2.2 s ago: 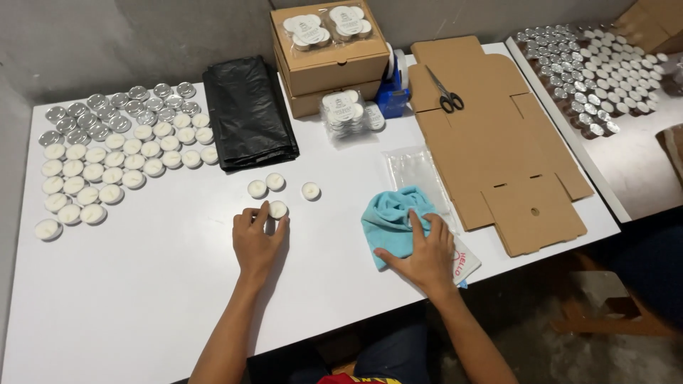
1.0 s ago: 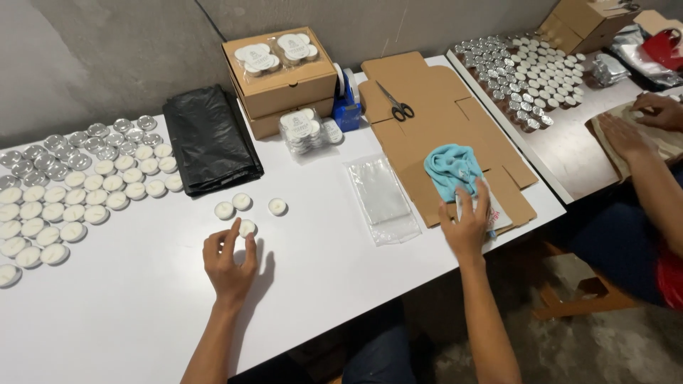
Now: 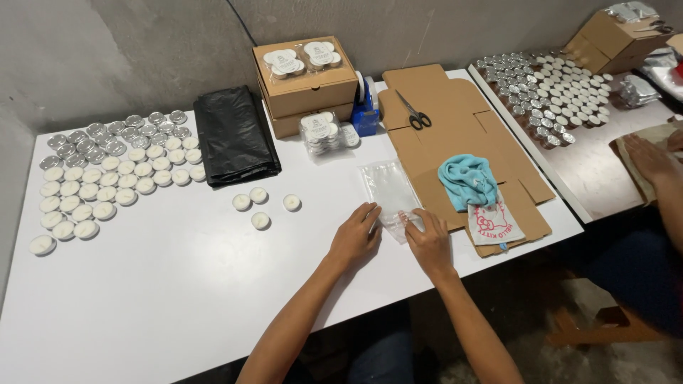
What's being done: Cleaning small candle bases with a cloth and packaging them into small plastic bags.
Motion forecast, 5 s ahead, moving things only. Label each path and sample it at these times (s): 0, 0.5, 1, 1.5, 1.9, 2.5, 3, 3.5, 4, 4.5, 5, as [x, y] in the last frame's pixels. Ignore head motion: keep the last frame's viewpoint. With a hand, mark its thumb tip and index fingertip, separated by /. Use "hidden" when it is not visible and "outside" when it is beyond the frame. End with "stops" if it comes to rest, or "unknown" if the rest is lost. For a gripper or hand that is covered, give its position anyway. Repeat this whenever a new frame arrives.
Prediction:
small clear plastic bag: [392, 198] [391, 196] [394, 204] [469, 252] [345, 214] [253, 220] [258, 225] [255, 225] [258, 230] [260, 228] [267, 235]
white tealight candle: [291, 203] [291, 203] [291, 203] [291, 203] [291, 203] [291, 203] [291, 202] [291, 201] [295, 200] [289, 204] [284, 226]
left hand: [378, 229]/[379, 209] [379, 229]/[378, 211] [379, 231]/[379, 213] [373, 228]/[373, 210] [276, 231]/[305, 219] [227, 221]/[232, 207] [233, 222]/[245, 215] [233, 221]/[242, 219] [234, 221]/[243, 219] [232, 225]/[244, 213] [247, 233]/[255, 216]
right hand: [409, 225]/[407, 227] [405, 226]/[402, 222] [412, 232]/[414, 232] [491, 255]/[492, 257] [380, 219]/[385, 223] [280, 203]/[278, 192] [278, 211]/[281, 209] [288, 209]/[292, 189] [288, 210]/[292, 192] [285, 216]/[284, 194] [286, 236]/[277, 214]

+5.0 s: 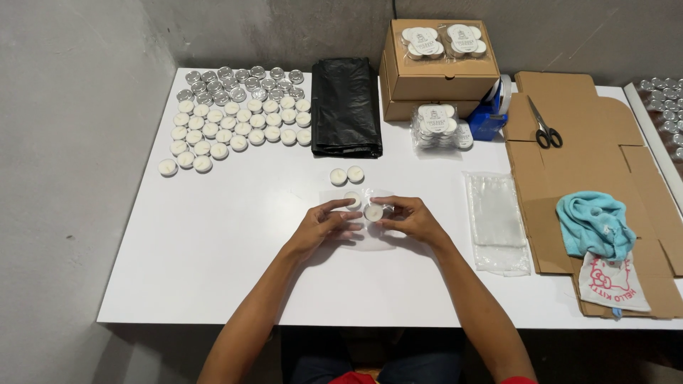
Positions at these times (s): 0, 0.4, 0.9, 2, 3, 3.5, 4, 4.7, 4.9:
small clear plastic bag: [357, 219] [362, 218] [363, 220] [363, 221] [340, 211] [350, 211] [357, 216] stops
white tealight candle: [374, 213] [371, 205] [365, 202] [352, 206] [319, 185] [323, 188] [335, 197] [341, 202] [341, 202]
white tealight candle: [352, 201] [352, 201] [352, 201] [352, 201] [352, 201] [393, 184] [379, 207] [371, 213] [368, 214]
left hand: [348, 214]/[356, 199] [352, 225]/[358, 200] [353, 228]/[358, 203] [351, 220]/[359, 209] [314, 195]/[328, 192] [318, 196]/[331, 192] [333, 205]/[343, 197] [338, 208]/[348, 204] [339, 210]/[350, 205]
right hand: [378, 226]/[374, 201] [381, 217]/[383, 209] [386, 218]/[379, 207] [391, 221]/[364, 212] [357, 214]/[367, 201] [387, 192]/[395, 179] [380, 221]/[376, 196] [380, 226]/[374, 202] [380, 214]/[371, 206]

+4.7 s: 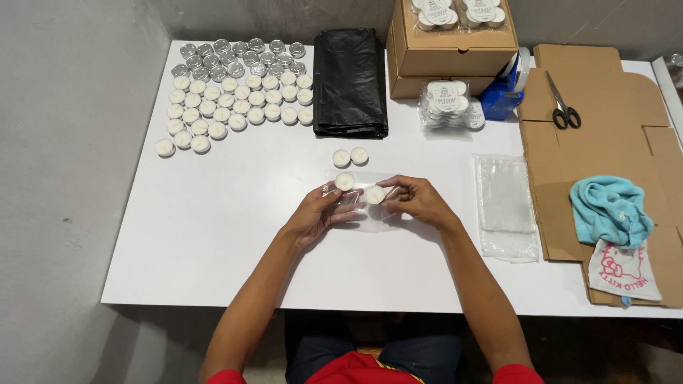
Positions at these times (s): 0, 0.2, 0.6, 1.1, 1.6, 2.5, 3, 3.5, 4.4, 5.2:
small clear plastic bag: [363, 201] [363, 201] [365, 202] [367, 199] [367, 199] [369, 200] [330, 169] [336, 173] [351, 184] [355, 192]
white tealight candle: [344, 182] [344, 183] [346, 184] [344, 181] [347, 183] [345, 187] [304, 170] [310, 172] [324, 178] [333, 186]
white tealight candle: [375, 194] [372, 196] [371, 201] [358, 199] [354, 203] [350, 206] [316, 188] [319, 189] [331, 196] [337, 205]
white tealight candle: [360, 156] [360, 156] [360, 156] [360, 156] [360, 156] [360, 156] [360, 156] [359, 156] [376, 168] [360, 199]
left hand: [341, 189]/[351, 185] [342, 191]/[353, 186] [343, 192]/[353, 185] [338, 185]/[349, 181] [341, 191]/[353, 183] [343, 191]/[353, 182] [301, 171]/[313, 161] [305, 171]/[317, 162] [318, 178]/[331, 171] [328, 184]/[342, 178]
right hand: [384, 208]/[378, 184] [384, 196]/[375, 187] [388, 199]/[383, 195] [390, 194]/[374, 192] [403, 182]/[370, 196] [394, 193]/[372, 203] [398, 171]/[396, 174] [355, 167]/[369, 153] [376, 182]/[379, 158] [378, 205]/[370, 192]

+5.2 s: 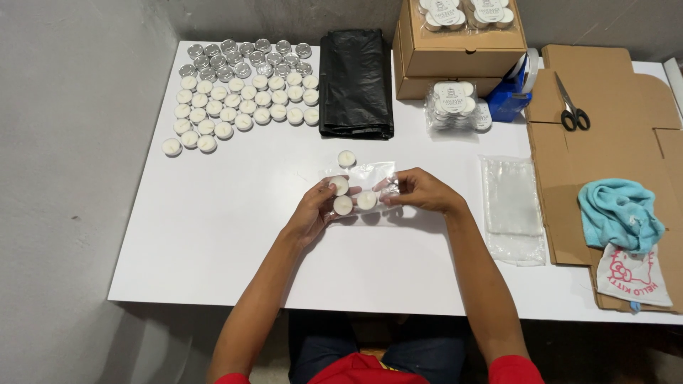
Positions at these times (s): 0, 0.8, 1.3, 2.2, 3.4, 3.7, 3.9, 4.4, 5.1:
small clear plastic bag: [361, 192] [361, 191] [330, 166] [346, 177] [355, 191] [356, 189] [349, 180] [364, 181] [393, 183]
white tealight candle: [338, 186] [336, 183] [304, 167] [320, 174] [334, 184] [332, 185] [325, 180] [349, 201] [381, 198]
white tealight candle: [343, 205] [342, 202] [314, 183] [326, 193] [337, 203] [338, 204] [336, 199] [365, 201] [400, 198]
white tealight candle: [366, 199] [361, 198] [330, 174] [343, 188] [357, 200] [357, 201] [353, 191] [375, 187] [403, 183]
white tealight candle: [347, 159] [347, 159] [347, 159] [378, 160] [355, 179] [352, 180] [343, 172] [355, 186] [384, 184]
left hand: [334, 184]/[347, 178] [331, 183]/[346, 177] [295, 163]/[315, 155] [309, 171]/[329, 166] [334, 185]/[347, 176] [335, 186]/[345, 174] [324, 181]/[335, 170] [339, 189]/[341, 182] [370, 170]/[374, 169]
right hand: [384, 205]/[376, 192] [387, 191]/[379, 188] [351, 171]/[363, 156] [378, 175]/[380, 151] [371, 184]/[367, 174] [376, 175]/[370, 170] [416, 150]/[393, 152] [385, 174]/[377, 170] [408, 166]/[406, 172]

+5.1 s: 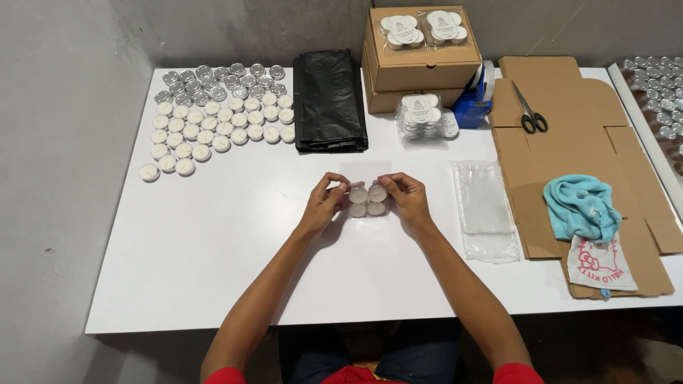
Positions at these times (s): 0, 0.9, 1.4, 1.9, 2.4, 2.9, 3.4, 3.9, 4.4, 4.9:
round white printed label: [449, 126] [449, 126] [449, 126] [450, 123] [460, 123] [390, 139] [370, 159] [367, 186] [368, 195] [363, 199]
left hand: [345, 183]/[349, 181] [355, 191]/[365, 182] [357, 191]/[367, 182] [354, 192]/[363, 182] [358, 193]/[366, 181] [354, 195]/[363, 182] stops
right hand: [381, 177]/[380, 182] [380, 182]/[379, 189] [396, 177]/[386, 177] [455, 126]/[467, 130] [471, 130]/[474, 128] [399, 142]/[401, 117] [379, 151]/[366, 140] [372, 168]/[365, 171] [360, 178]/[374, 179] [355, 182]/[371, 190]

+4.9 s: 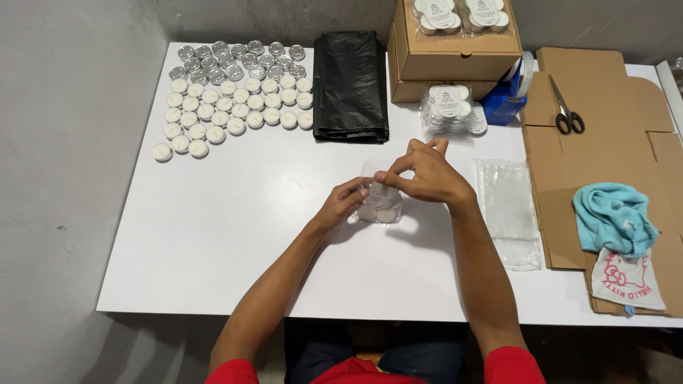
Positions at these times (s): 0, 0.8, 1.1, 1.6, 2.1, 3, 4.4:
small clear plastic bag: [380, 197] [378, 199] [378, 197] [380, 192] [379, 192] [381, 188] [387, 184]
left hand: [371, 191]/[383, 178] [372, 187]/[385, 176] [369, 187]/[382, 178] [359, 180]/[378, 175] [360, 179]/[378, 173] [360, 178]/[377, 172] [365, 186]/[367, 188]
right hand: [377, 177]/[393, 186] [367, 193]/[387, 192] [369, 187]/[388, 186] [396, 185]/[395, 186] [480, 137]/[477, 134] [460, 129]/[461, 127] [410, 182]/[407, 185]

